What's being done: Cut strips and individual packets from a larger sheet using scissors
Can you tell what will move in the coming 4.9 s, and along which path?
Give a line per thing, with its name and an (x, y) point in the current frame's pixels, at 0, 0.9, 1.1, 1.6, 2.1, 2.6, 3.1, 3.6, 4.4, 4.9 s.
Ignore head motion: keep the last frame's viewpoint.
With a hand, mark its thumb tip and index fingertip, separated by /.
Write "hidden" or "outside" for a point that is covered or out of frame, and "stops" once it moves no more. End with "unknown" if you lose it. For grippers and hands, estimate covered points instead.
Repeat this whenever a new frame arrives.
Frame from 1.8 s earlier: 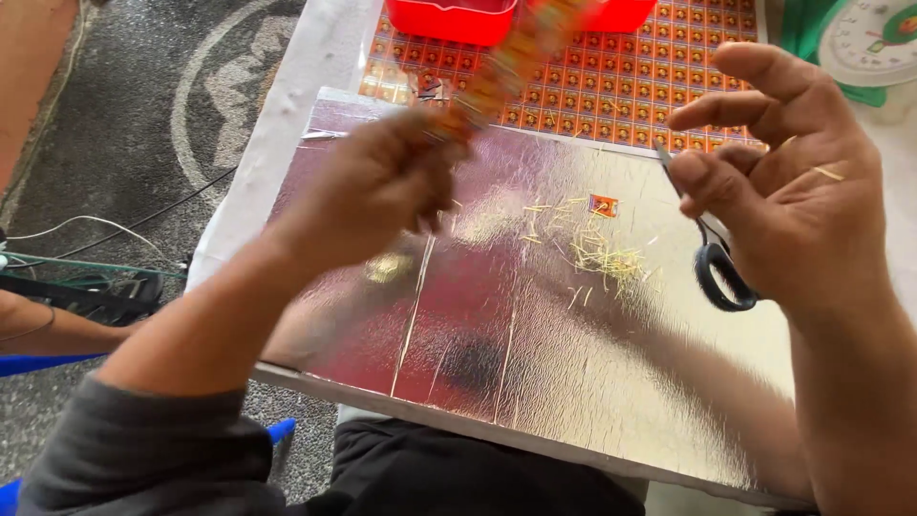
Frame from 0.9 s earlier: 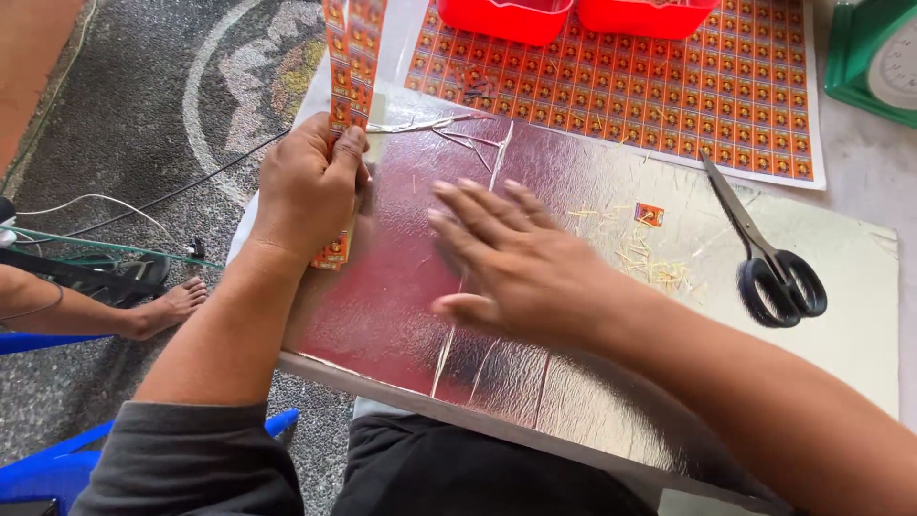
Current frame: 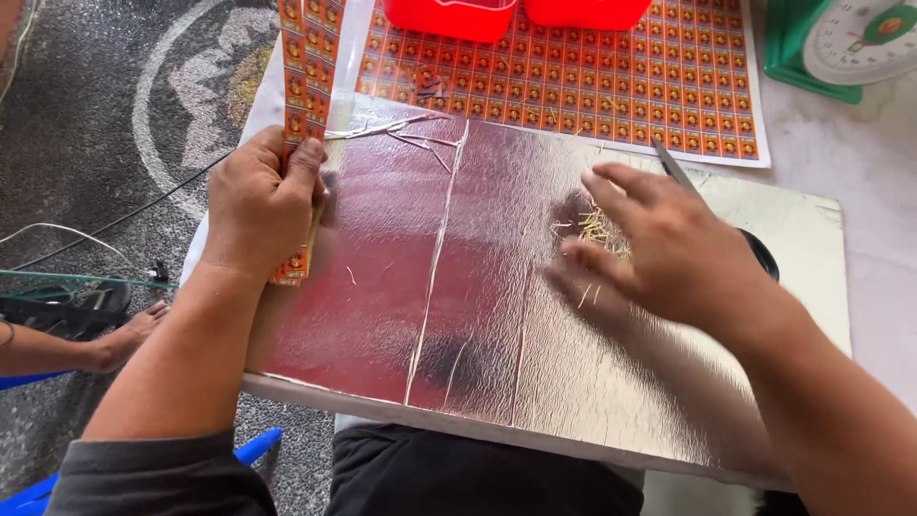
bunch of orange label strips: (304, 120) (329, 115) (333, 119) (338, 142) (359, 156) (407, 194) (437, 284) stops
single orange label strip: hidden hidden hidden hidden hidden (304, 218) (319, 178) (316, 148) (453, 92) (460, 92)
pile of thin yellow trimmings: (595, 229) (610, 242) (610, 242) (610, 235) stops
left hand: (314, 142)/(314, 169) (318, 143)/(314, 175) (318, 143)/(314, 174) (312, 156)/(317, 187) (319, 156)/(321, 190) (320, 179)/(311, 174) (325, 163)/(315, 169) (327, 172)/(313, 179) (442, 109)/(434, 134) (451, 107)/(434, 111)
right hand: (561, 257)/(581, 179) (571, 447)/(559, 319) (572, 433)/(561, 303) (581, 399)/(569, 273) (691, 290)/(683, 259) (723, 217)/(718, 204) (740, 213)/(738, 197) (729, 223)/(726, 205) (794, 152)/(804, 137) (768, 146)/(776, 137)

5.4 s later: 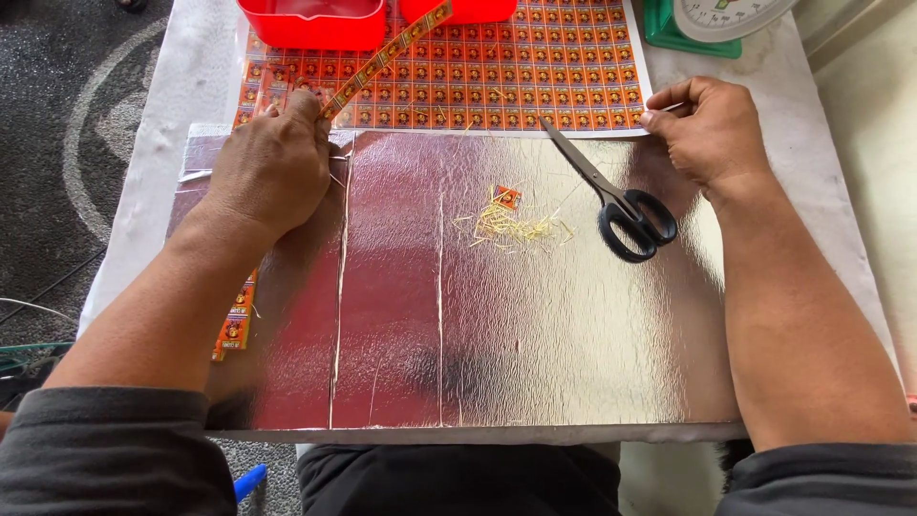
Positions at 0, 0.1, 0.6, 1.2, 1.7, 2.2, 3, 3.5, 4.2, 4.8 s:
single orange label strip: (334, 107) (330, 108) (336, 106) (216, 73) (159, 110) (170, 113) (180, 118) stops
silver foil board: (441, 269) (443, 270) (446, 271) (444, 273) (444, 276) (446, 273) (458, 275) stops
pile of thin yellow trimmings: (509, 225) (509, 225) (509, 225) (509, 225) (509, 225) (509, 225) (509, 225) (488, 224) (467, 226) (508, 220)
left hand: (320, 126)/(310, 122) (320, 122)/(310, 122) (325, 123)/(315, 124) (212, 94)/(219, 101) (165, 131)/(181, 140) (175, 135)/(185, 149) (185, 147)/(191, 161) (182, 143)/(195, 156) stops
right hand: (641, 120)/(649, 112) (639, 122)/(646, 114) (646, 118)/(652, 111) (672, 161)/(702, 120) (648, 179)/(692, 145) (658, 159)/(701, 136) (605, 138)/(596, 121) (491, 239)/(472, 192) (467, 239)/(450, 205) (474, 136)/(461, 121)

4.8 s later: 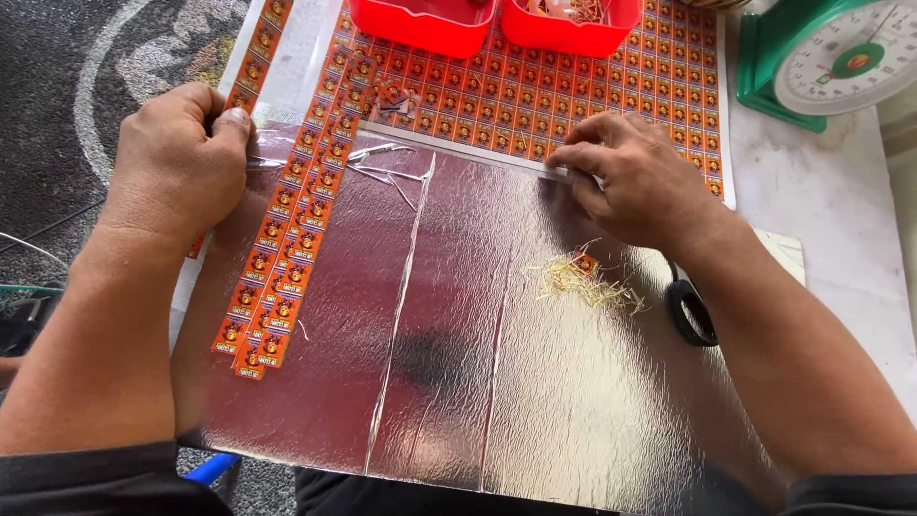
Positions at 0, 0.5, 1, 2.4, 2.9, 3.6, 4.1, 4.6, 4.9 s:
right hand: (562, 183)/(548, 161) (533, 201)/(508, 155) (549, 207)/(533, 158) (543, 166)/(543, 163) (627, 270)/(608, 261) (628, 269)/(601, 257) (647, 191)/(641, 177) (598, 113)/(589, 63) (537, 152)/(546, 105)

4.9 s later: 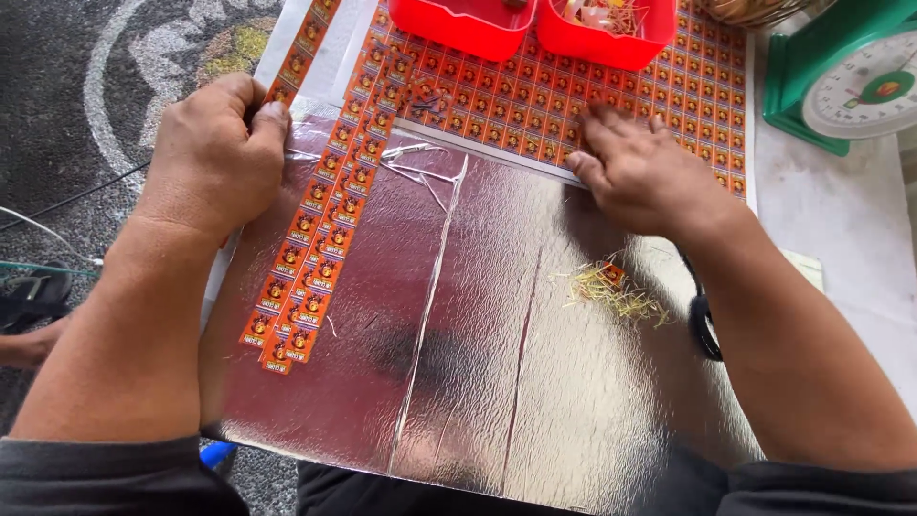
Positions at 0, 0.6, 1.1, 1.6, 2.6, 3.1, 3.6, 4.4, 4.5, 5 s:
right hand: (570, 160)/(578, 113) (508, 152)/(495, 106) (615, 163)/(595, 125) (628, 152)/(623, 120) (600, 151)/(598, 145) (654, 267)/(627, 257) (641, 218)/(642, 211) (604, 143)/(614, 149) (610, 151)/(609, 160) (657, 281)/(648, 277)

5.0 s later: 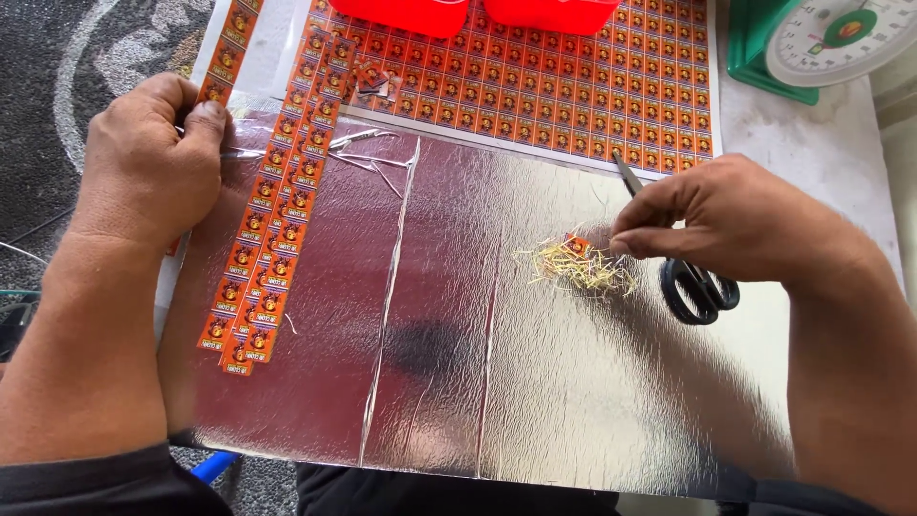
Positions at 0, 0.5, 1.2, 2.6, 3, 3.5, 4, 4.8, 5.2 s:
right hand: (621, 250)/(614, 247) (571, 163)/(563, 157) (599, 251)/(587, 245) (630, 241)/(598, 228) (622, 267)/(594, 249) (644, 234)/(630, 223) (604, 233)/(600, 229) (606, 238)/(596, 200) (616, 233)/(603, 220)

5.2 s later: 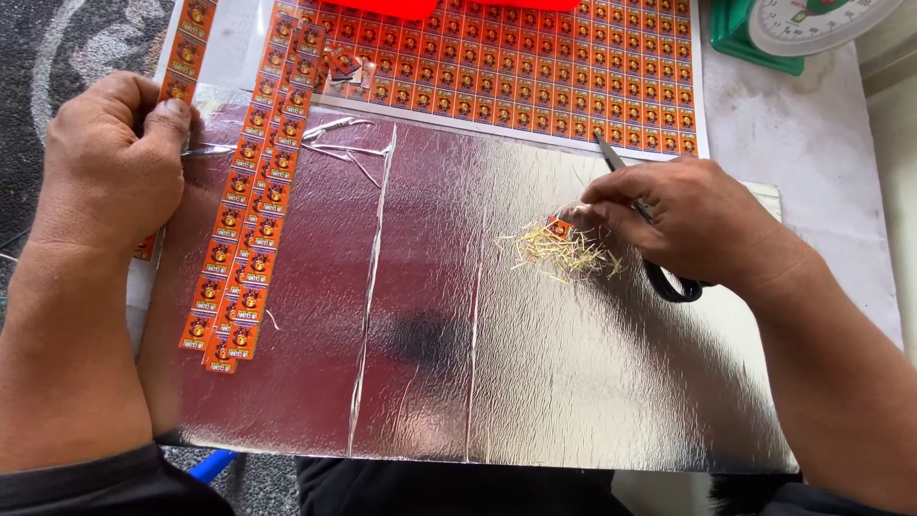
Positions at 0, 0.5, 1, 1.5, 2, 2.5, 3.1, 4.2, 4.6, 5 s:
right hand: (598, 215)/(585, 202) (587, 217)/(574, 208) (589, 212)/(582, 207) (534, 181)/(515, 157) (495, 152)/(497, 140) (553, 195)/(556, 194) (588, 248)/(600, 237) (535, 196)/(520, 190) (568, 213)/(585, 209) (522, 137)/(515, 122)

